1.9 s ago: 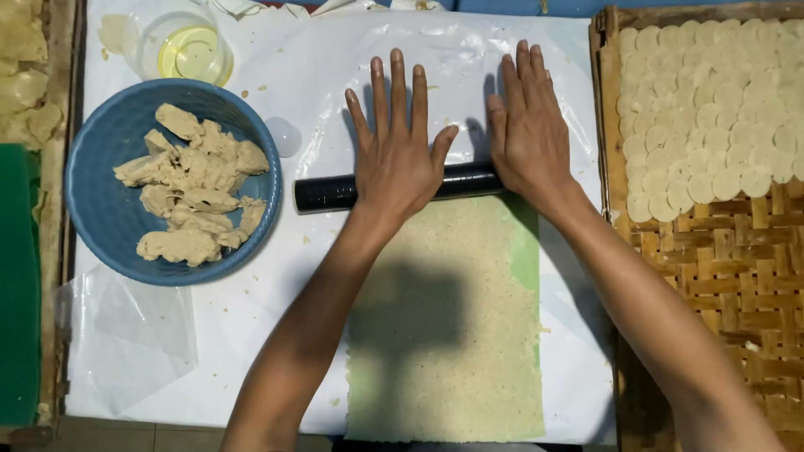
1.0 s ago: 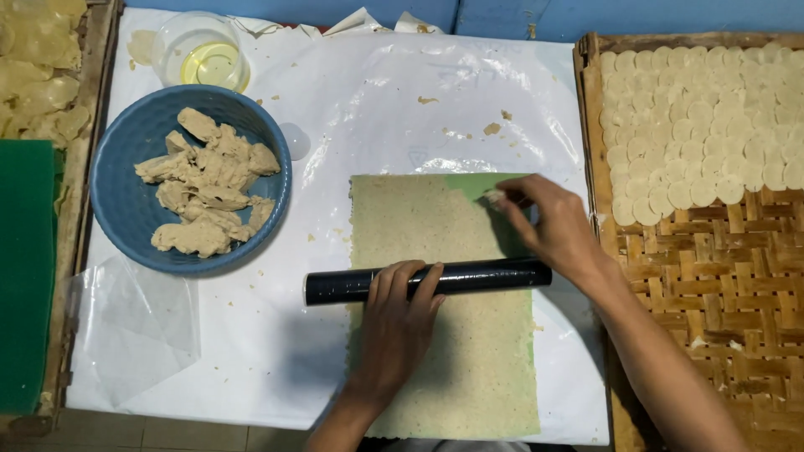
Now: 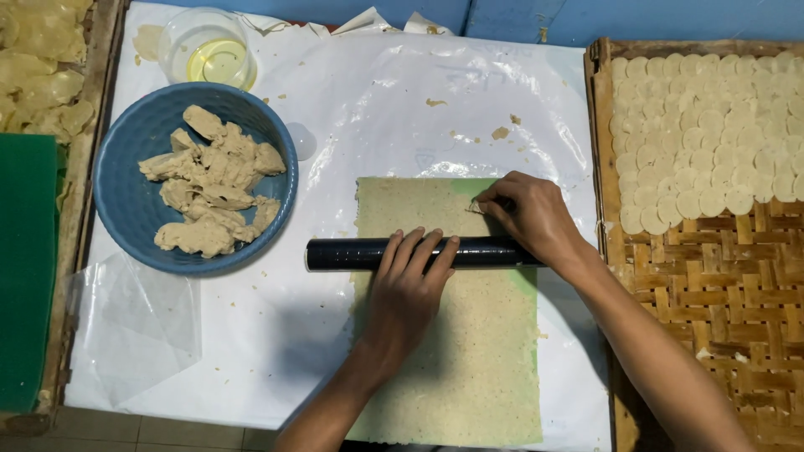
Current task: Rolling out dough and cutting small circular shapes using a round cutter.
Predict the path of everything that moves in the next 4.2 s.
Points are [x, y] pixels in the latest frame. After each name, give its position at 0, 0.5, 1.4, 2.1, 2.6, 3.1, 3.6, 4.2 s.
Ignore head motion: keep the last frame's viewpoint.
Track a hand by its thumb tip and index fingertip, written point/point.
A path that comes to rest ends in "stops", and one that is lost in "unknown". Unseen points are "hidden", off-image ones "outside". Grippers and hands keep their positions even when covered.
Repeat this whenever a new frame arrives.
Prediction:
black rolling pin: [430, 252] [432, 245] [423, 233] [422, 202] [421, 190] [426, 159] stops
small dough scrap: [476, 206] [482, 207] hidden hidden hidden hidden [480, 167] [462, 216]
left hand: [452, 267]/[457, 235] [449, 255]/[457, 224] [442, 260]/[458, 226] [468, 195]/[438, 152] [465, 174]/[433, 138] [460, 154]/[447, 118] [445, 137]/[430, 143] [452, 174]/[438, 149]
right hand: [488, 209]/[486, 204] [521, 213]/[498, 190] [496, 219]/[509, 170] [498, 170]/[504, 137] [500, 144]/[511, 106] [515, 76]/[535, 55] [495, 165]/[493, 155] [480, 218]/[479, 213]

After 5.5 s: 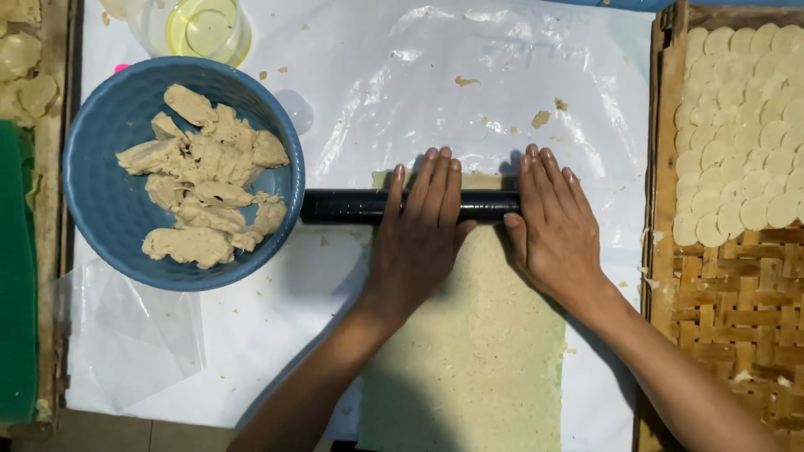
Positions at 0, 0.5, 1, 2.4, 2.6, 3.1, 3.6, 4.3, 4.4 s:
black rolling pin: [433, 206] [438, 164] [448, 151] [459, 140] [515, 148] [544, 188] [471, 158] [443, 230] [447, 227]
left hand: [479, 223]/[456, 162] [486, 127]/[462, 74] [475, 129]/[448, 134] [475, 158]/[469, 125] [515, 154]/[503, 143] [570, 161]/[535, 152] [519, 139]/[473, 114] [468, 245]/[473, 205] [469, 239]/[480, 209]
right hand: [506, 210]/[520, 155] [522, 112]/[547, 60] [514, 169]/[515, 148] [549, 239]/[536, 221] [579, 225]/[569, 209] [523, 262]/[536, 231] [567, 206]/[562, 198] [640, 227]/[621, 211] [580, 233]/[579, 201]

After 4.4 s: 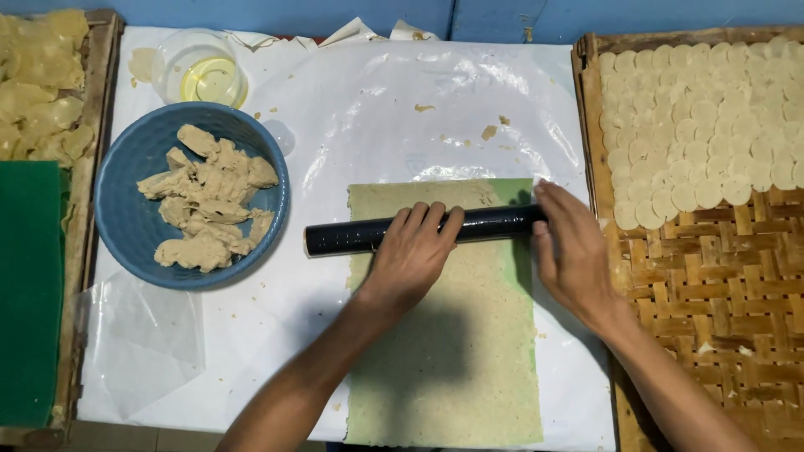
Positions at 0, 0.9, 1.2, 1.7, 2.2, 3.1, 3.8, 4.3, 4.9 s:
black rolling pin: [427, 230] [419, 182] [419, 163] [425, 152] [424, 150] [426, 201] [437, 161] [439, 150] [434, 149]
left hand: [449, 241]/[453, 211] [472, 164]/[439, 123] [468, 126]/[441, 87] [445, 140]/[436, 133] [445, 133]/[437, 132] [450, 217]/[453, 179] [469, 130]/[454, 96] [451, 132]/[433, 136] [440, 117]/[421, 134]
right hand: [539, 220]/[534, 192] [499, 143]/[516, 105] [500, 103]/[531, 64] [495, 169]/[495, 147] [517, 160]/[519, 155] [567, 217]/[551, 212] [509, 122]/[526, 88] [532, 148]/[547, 154] [494, 158]/[498, 161]

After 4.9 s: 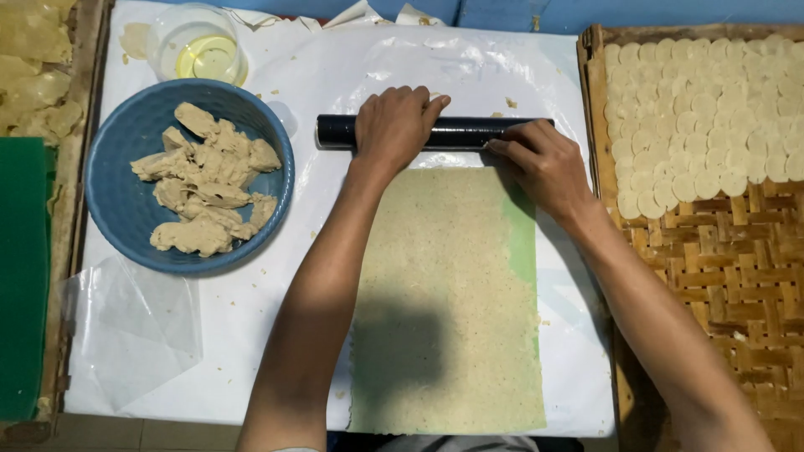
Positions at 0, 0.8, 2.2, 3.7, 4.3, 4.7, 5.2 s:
black rolling pin: [436, 133] [430, 138] [408, 154] [402, 151] [432, 157] [455, 277] [459, 299]
green mat with rolled dough sheet: [447, 298] [447, 298] [447, 298] [447, 298] [451, 319] [443, 324] [428, 313]
small dough lump: hidden hidden [529, 160] [525, 268] [492, 264] stops
left hand: [444, 101]/[423, 118] [448, 154]/[420, 126] [422, 161]/[404, 148] [418, 160]/[396, 146] [443, 178]/[423, 144] [461, 299]/[458, 260] [466, 320]/[466, 285]
right hand: [495, 144]/[498, 147] [513, 186]/[509, 180] [535, 159]/[528, 156] [539, 275]/[530, 254] [516, 202]/[517, 199] [521, 207]/[517, 194] [511, 196]/[506, 188]

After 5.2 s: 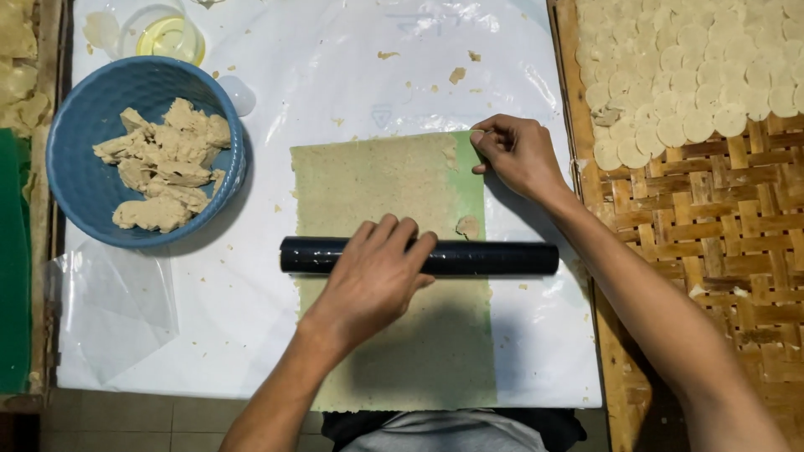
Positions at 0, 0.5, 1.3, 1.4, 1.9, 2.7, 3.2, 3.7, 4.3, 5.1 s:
black rolling pin: [420, 256] [412, 236] [407, 230] [408, 225] [408, 227] [430, 277] [426, 288] [420, 254] [420, 249] [428, 219]
left hand: [427, 277]/[427, 241] [423, 251]/[427, 215] [444, 235]/[420, 184] [443, 220]/[418, 172] [441, 230]/[421, 178] [448, 329]/[436, 284] [443, 325]/[440, 279] [465, 243]/[435, 198] [465, 235]/[438, 182] [439, 231]/[428, 192]
right hand: [477, 140]/[472, 131] [481, 216]/[477, 181] [483, 199]/[487, 157] [478, 186]/[489, 147] [480, 200]/[493, 147] [519, 324]/[515, 277] [517, 327]/[514, 296] [493, 243]/[501, 202] [497, 239]/[510, 179] [539, 123]/[524, 126]

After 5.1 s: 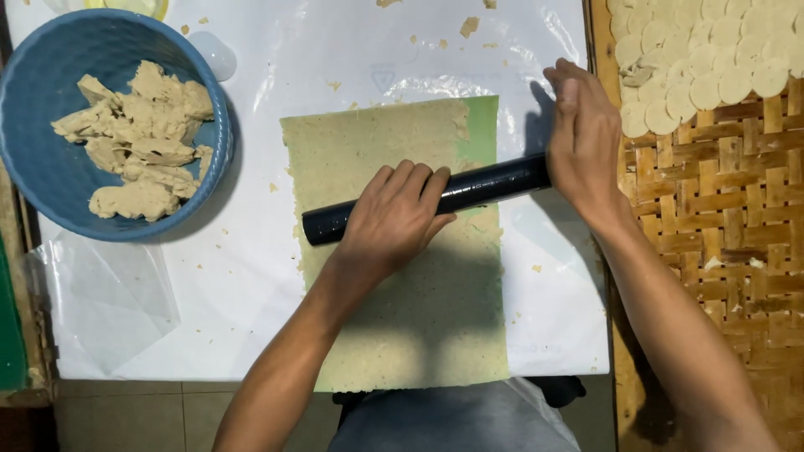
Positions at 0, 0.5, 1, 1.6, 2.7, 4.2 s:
black rolling pin: [440, 196] [462, 219] [414, 192] [396, 218] [421, 239] [417, 228]
left hand: [452, 208]/[440, 166] [464, 231]/[459, 211] [409, 202]/[419, 193] [394, 231]/[398, 218] [438, 245]/[444, 205] [434, 233]/[434, 197]
right hand: [570, 86]/[546, 84] [476, 208]/[486, 171] [484, 228]/[485, 224] [490, 174]/[491, 169] [496, 217]/[493, 169] [525, 191]/[529, 144]

